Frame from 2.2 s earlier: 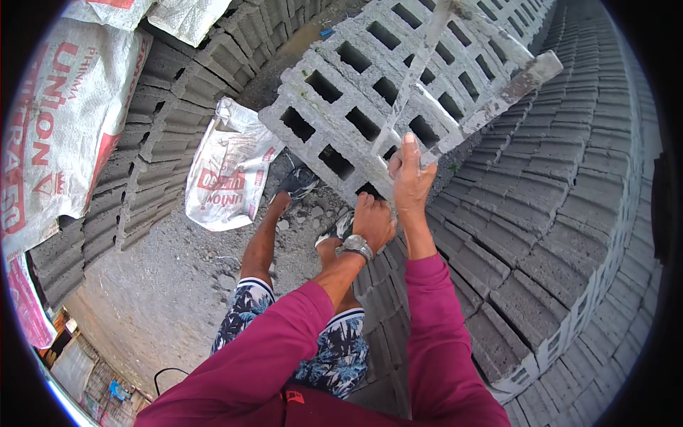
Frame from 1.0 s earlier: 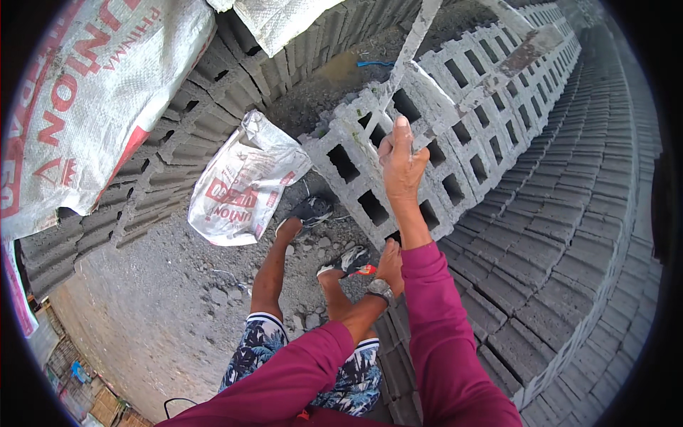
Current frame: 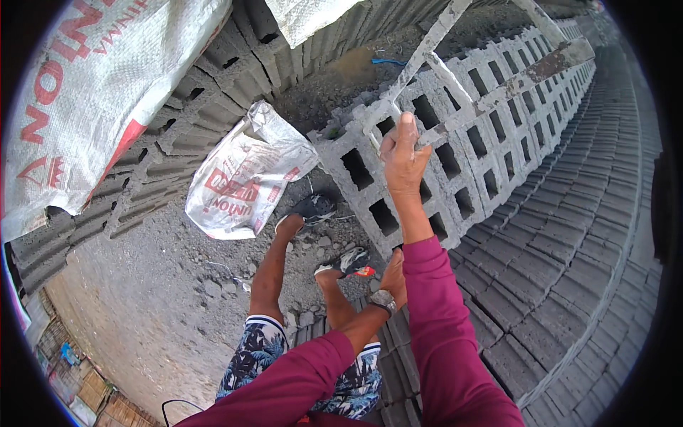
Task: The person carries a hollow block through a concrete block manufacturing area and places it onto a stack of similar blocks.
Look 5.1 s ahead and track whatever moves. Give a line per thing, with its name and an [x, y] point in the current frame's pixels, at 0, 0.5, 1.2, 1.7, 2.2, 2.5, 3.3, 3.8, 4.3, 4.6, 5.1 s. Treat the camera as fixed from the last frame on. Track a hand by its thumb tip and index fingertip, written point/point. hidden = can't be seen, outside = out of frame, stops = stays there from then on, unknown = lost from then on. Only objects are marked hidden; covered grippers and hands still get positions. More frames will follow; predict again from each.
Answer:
ladder-shaped metal frame tool: [470, 69] [524, 68] [553, 65] [523, 94] [476, 84] [592, 88] [461, 67] [565, 236] [555, 294] [528, 272] [522, 269]
left hand: [418, 266]/[417, 257] [412, 266]/[407, 260] [409, 270]/[405, 264] [409, 273]/[403, 262] [415, 270]/[410, 260] [411, 271]/[405, 259] [414, 267]/[410, 257] [408, 272]/[398, 264] [407, 271]/[396, 260] [413, 271]/[403, 261] [412, 270]/[402, 260]
right hand: [404, 109]/[389, 142] [454, 86]/[431, 111] [558, 78]/[512, 121] [517, 84]/[480, 127] [425, 119]/[407, 144] [631, 139]/[578, 156] [395, 106]/[384, 132] [532, 214]/[495, 231] [561, 288]/[529, 299] [484, 261]/[463, 273] [492, 274]/[469, 287]

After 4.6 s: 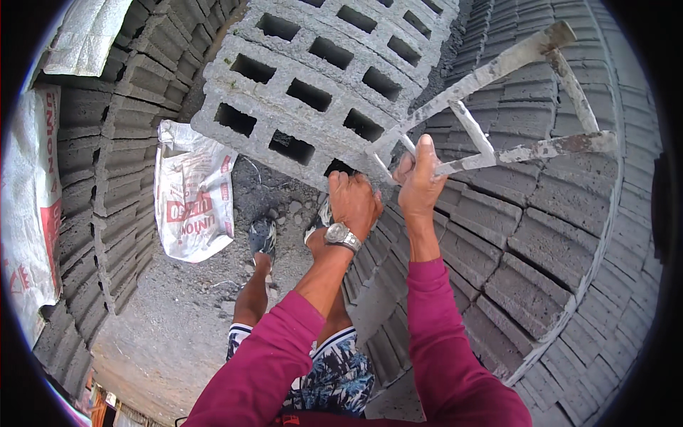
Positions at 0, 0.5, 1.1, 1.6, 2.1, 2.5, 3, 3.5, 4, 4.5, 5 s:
ladder-shaped metal frame tool: [496, 117] [483, 116] [480, 104] [524, 158] [564, 127] [461, 100] [485, 106] [555, 25] [410, 50] [404, 37] outside
right hand: [427, 133]/[412, 161] [445, 142]/[426, 173] [417, 142]/[405, 169] [553, 154]/[509, 186] [550, 162]/[507, 169] [406, 135]/[394, 156] [497, 98]/[462, 134] [633, 103]/[578, 141] [347, 111]/[345, 136] [402, 39]/[375, 90] outside/[388, 49]

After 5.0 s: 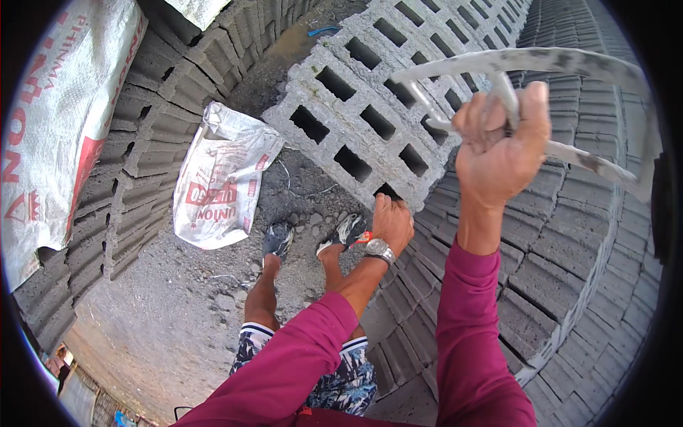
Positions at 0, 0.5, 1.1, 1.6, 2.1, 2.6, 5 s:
ladder-shaped metal frame tool: [534, 107] [469, 88] [524, 114] outside [461, 0] outside [424, 184]
gray three-hole concrete block: [351, 163] [351, 163] [351, 163] [351, 163] [351, 163] [351, 163] [360, 178]
left hand: [408, 218]/[399, 212] [419, 220]/[410, 209] [353, 149]/[332, 130] [347, 152]/[328, 139] [345, 152]/[327, 142] [346, 154]/[329, 143] [377, 237]/[359, 218]
right hand: [529, 96]/[503, 128] [398, 111]/[388, 135] [459, 98]/[431, 134] unknown

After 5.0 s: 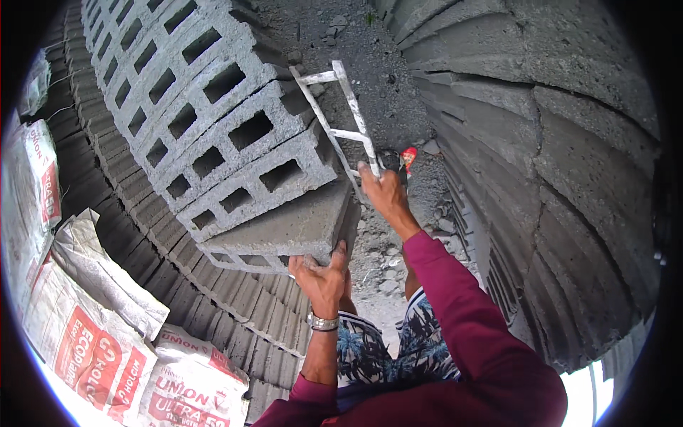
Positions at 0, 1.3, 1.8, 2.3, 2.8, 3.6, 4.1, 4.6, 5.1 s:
ladder-shaped metal frame tool: [339, 123] [390, 115] [363, 110] [338, 127] [442, 100] [421, 111] [409, 88] [408, 67] [407, 93]
gray three-hole concrete block: [280, 237] [277, 240] [281, 240] [280, 242] [276, 238] [265, 242] stops
left hand: [342, 247]/[321, 245] [335, 251]/[314, 248] [334, 257]/[313, 252] [334, 261]/[312, 254] [354, 210]/[333, 217] [337, 209]/[319, 214] [326, 156]/[310, 179] stops
right hand: [363, 161]/[369, 179] [375, 155]/[372, 180] [362, 151]/[366, 178] [358, 160]/[366, 182] [410, 143]/[408, 172] [412, 160]/[412, 186] [399, 140]/[402, 171] [393, 121]/[394, 154] [409, 141]/[406, 169]

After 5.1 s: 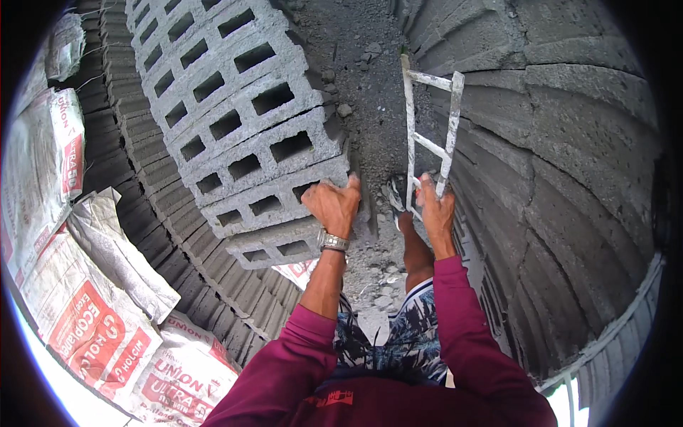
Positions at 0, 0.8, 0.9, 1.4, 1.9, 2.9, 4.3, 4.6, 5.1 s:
ladder-shaped metal frame tool: [430, 133] [420, 151] [415, 141] [413, 153] [415, 144] [404, 190] [421, 136] [359, 59] [403, 70]
gray three-hole concrete block: [265, 205] [262, 208] [264, 202] [266, 200] [259, 207] [262, 207] [278, 203] [281, 207] [276, 203]
left hand: [352, 178]/[334, 194] [349, 179]/[330, 196] [350, 177]/[331, 194] [350, 174]/[329, 190] [346, 178]/[326, 195] [351, 178]/[329, 195] [364, 176]/[348, 187] [362, 175]/[346, 183] [362, 181]/[347, 191]
right hand: [426, 176]/[420, 198] [425, 191]/[420, 213] [424, 188]/[420, 210] [424, 187]/[432, 200] [432, 157]/[437, 169] [422, 186]/[425, 204] [423, 213]/[431, 225] [389, 144]/[401, 174] [426, 173]/[431, 205]

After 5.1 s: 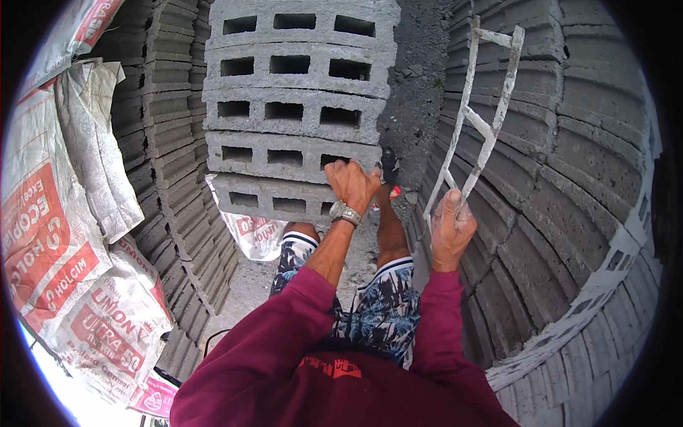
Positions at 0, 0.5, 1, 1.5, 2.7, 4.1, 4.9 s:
ladder-shaped metal frame tool: [478, 123] [466, 154] [448, 166] [448, 112] [461, 124] [313, 57] [313, 57]
gray three-hole concrete block: [287, 203] [287, 203] [287, 203] [287, 203] [287, 203] [297, 200] outside
gray three-hole concrete block: [285, 157] [279, 161] [274, 169] [272, 163] [274, 164] [297, 159] [297, 159]
left hand: [374, 173]/[357, 176] [369, 176]/[350, 179] [358, 181]/[336, 185] [353, 188]/[321, 191] [344, 196]/[317, 201] [236, 186]/[227, 186] [219, 409]/[175, 365]
right hand: [458, 196]/[445, 218] [445, 214]/[431, 227] [439, 227]/[428, 237] [446, 141]/[428, 149] [434, 131]/[414, 144] [341, 206]/[360, 212] outside/[386, 425]

